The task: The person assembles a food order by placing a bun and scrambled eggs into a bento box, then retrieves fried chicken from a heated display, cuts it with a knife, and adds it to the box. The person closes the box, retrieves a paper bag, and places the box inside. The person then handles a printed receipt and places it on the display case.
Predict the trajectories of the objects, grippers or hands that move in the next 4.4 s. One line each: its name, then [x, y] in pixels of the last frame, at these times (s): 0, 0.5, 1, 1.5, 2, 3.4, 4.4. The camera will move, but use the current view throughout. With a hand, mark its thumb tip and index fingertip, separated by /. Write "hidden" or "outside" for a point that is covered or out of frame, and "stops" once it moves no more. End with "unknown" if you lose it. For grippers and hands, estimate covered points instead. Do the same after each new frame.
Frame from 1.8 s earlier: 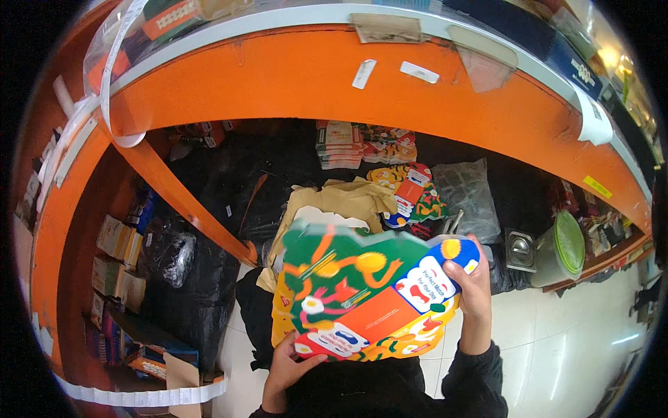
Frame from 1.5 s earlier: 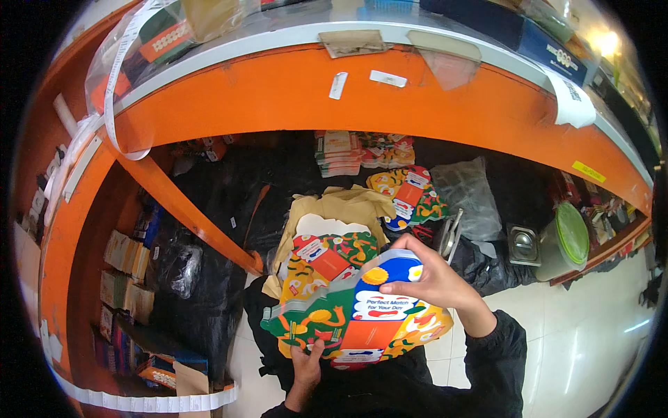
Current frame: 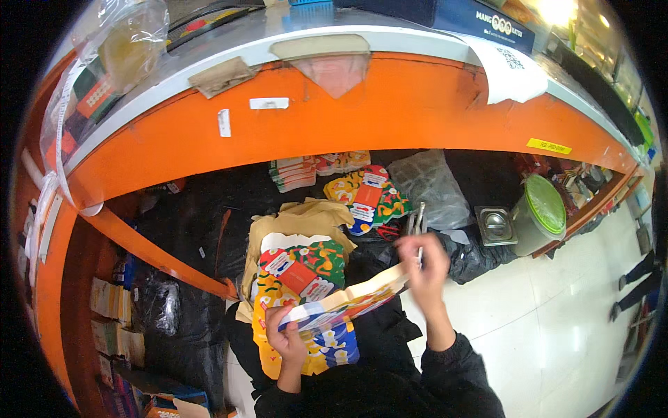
small stack of colorful flat cartons: [344, 301] [348, 300] [348, 301] [352, 300] [339, 304] [349, 254] [370, 202]
large pile of colorful flat cartons in brown paper: [297, 282] [297, 282] [297, 282] [297, 282] [297, 282] [297, 282] [302, 308]
left hand: [296, 320]/[287, 306] [291, 323]/[284, 309] [292, 323]/[283, 310] [303, 315]/[295, 305] [310, 314]/[303, 299] [272, 334]/[252, 327] [281, 317]/[263, 319]
right hand: [404, 252]/[403, 249] [411, 254]/[412, 262] [406, 274]/[406, 279] [435, 272]/[432, 274] [318, 312]/[318, 309] [396, 237]/[399, 222] [327, 284]/[344, 253]

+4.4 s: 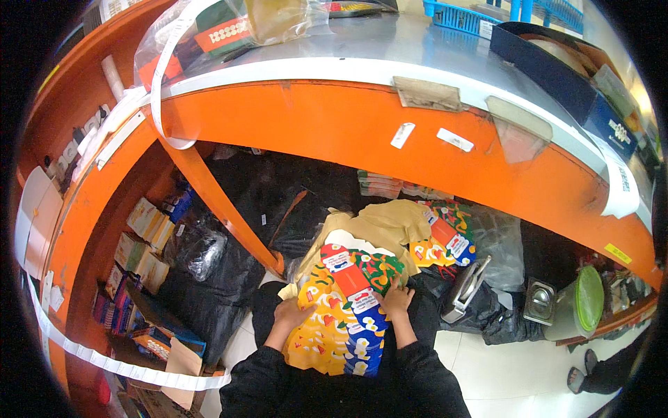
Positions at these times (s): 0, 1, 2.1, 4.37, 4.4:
large pile of colorful flat cartons in brown paper: [339, 308] [359, 262] stops
gray tape dispenser: [466, 288] [469, 287] [532, 348] hidden hidden
left hand: [316, 309]/[298, 304] [328, 280]/[313, 270] [272, 142]/[291, 118] [59, 328]/[57, 335] [61, 328]/[58, 336]
right hand: [372, 296]/[400, 274] [443, 305]/[469, 305] [509, 384]/[519, 375] unknown

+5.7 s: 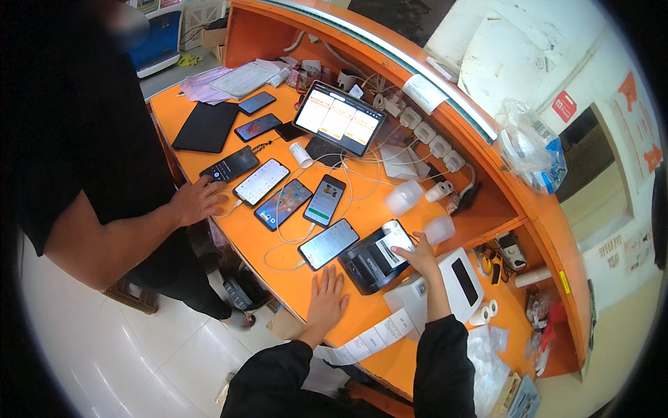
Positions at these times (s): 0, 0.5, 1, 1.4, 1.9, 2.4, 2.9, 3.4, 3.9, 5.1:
printed order receipt: [394, 243] [410, 236] [413, 232] [417, 230] [419, 233] [432, 232] [406, 279] [391, 377] outside outside
right hand: [395, 245]/[416, 230] [420, 227]/[438, 207] [425, 220]/[442, 200] [433, 217]/[450, 196] [437, 220]/[454, 198] [458, 218]/[478, 194] [416, 312]/[413, 298] [410, 404]/[411, 393] outside outside

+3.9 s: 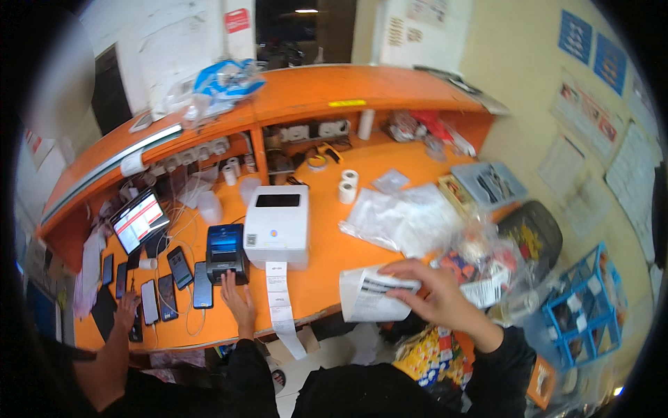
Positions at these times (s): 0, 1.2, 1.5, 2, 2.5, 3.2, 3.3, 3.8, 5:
printed order receipt: [376, 294] [474, 344] [507, 368] outside outside [513, 406] [510, 401] outside hidden
left hand: [246, 287]/[232, 275] [437, 380]/[441, 369] [467, 399]/[468, 388] outside outside outside outside/[469, 413] outside unknown
right hand: [393, 294]/[386, 272] [509, 307]/[517, 282] [544, 340]/[554, 319] [571, 417]/[582, 404] unknown

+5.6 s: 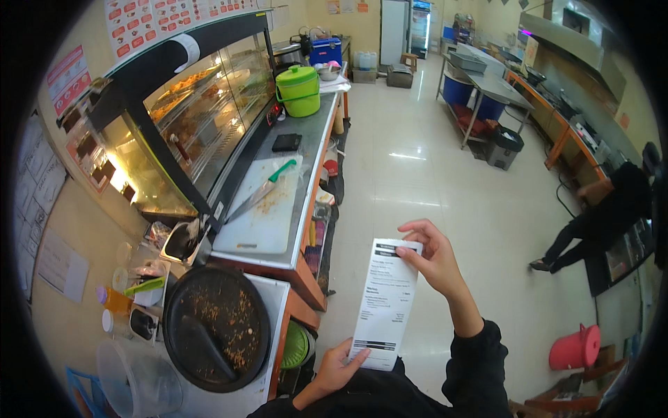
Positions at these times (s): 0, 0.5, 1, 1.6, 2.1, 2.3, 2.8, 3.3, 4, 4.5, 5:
printed order receipt: [386, 303] [404, 182] [385, 139] [350, 135] [400, 104] [412, 102] [400, 106] [398, 105] [392, 104] [381, 92] [358, 90]
left hand: [367, 351]/[369, 341] [398, 239]/[395, 236] [377, 191]/[376, 189] [343, 192]/[342, 188] [375, 176]/[380, 170] [378, 177]/[382, 172] [374, 160]/[375, 157] [374, 166]/[376, 162] [372, 167]/[373, 161] [359, 149]/[349, 147] [350, 145]/[341, 146]
right hand: [400, 250]/[400, 231] [406, 133]/[402, 123] [388, 97]/[386, 89] [351, 93]/[351, 84] [411, 56]/[414, 43] [426, 57]/[431, 51] [430, 67]/[422, 51] [423, 62]/[415, 48] [416, 57]/[408, 48] [403, 52]/[395, 41] [370, 47]/[366, 39]

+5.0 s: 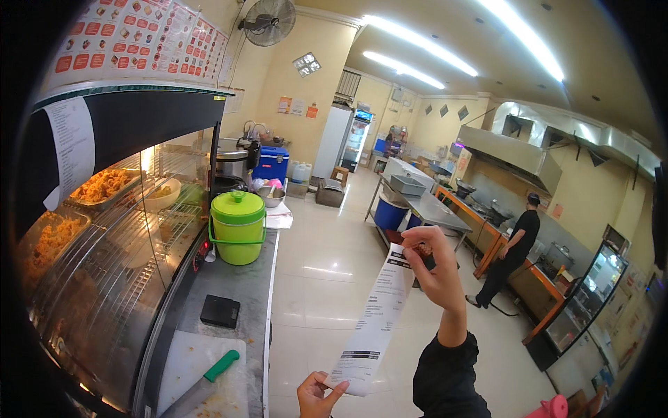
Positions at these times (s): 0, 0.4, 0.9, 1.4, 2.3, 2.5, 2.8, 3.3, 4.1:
printed order receipt: [374, 319] [355, 306] [364, 316] [365, 366] [351, 385] [350, 385] [348, 387] [349, 387] [298, 343]
left hand: [348, 383]/[334, 385] [329, 372]/[319, 375] [329, 378]/[323, 377] [342, 399]/[335, 390] [332, 412]/[329, 406] [330, 413]/[327, 407] [329, 414]/[326, 406] [327, 413]/[324, 406] [308, 380]/[289, 368]
right hand: [408, 251]/[407, 235] [377, 245]/[374, 234] [389, 256]/[386, 245] [376, 331]/[372, 322] [364, 351]/[361, 342] [364, 352]/[360, 344] [362, 352]/[359, 345] [361, 351]/[357, 344] [303, 335]/[296, 319]

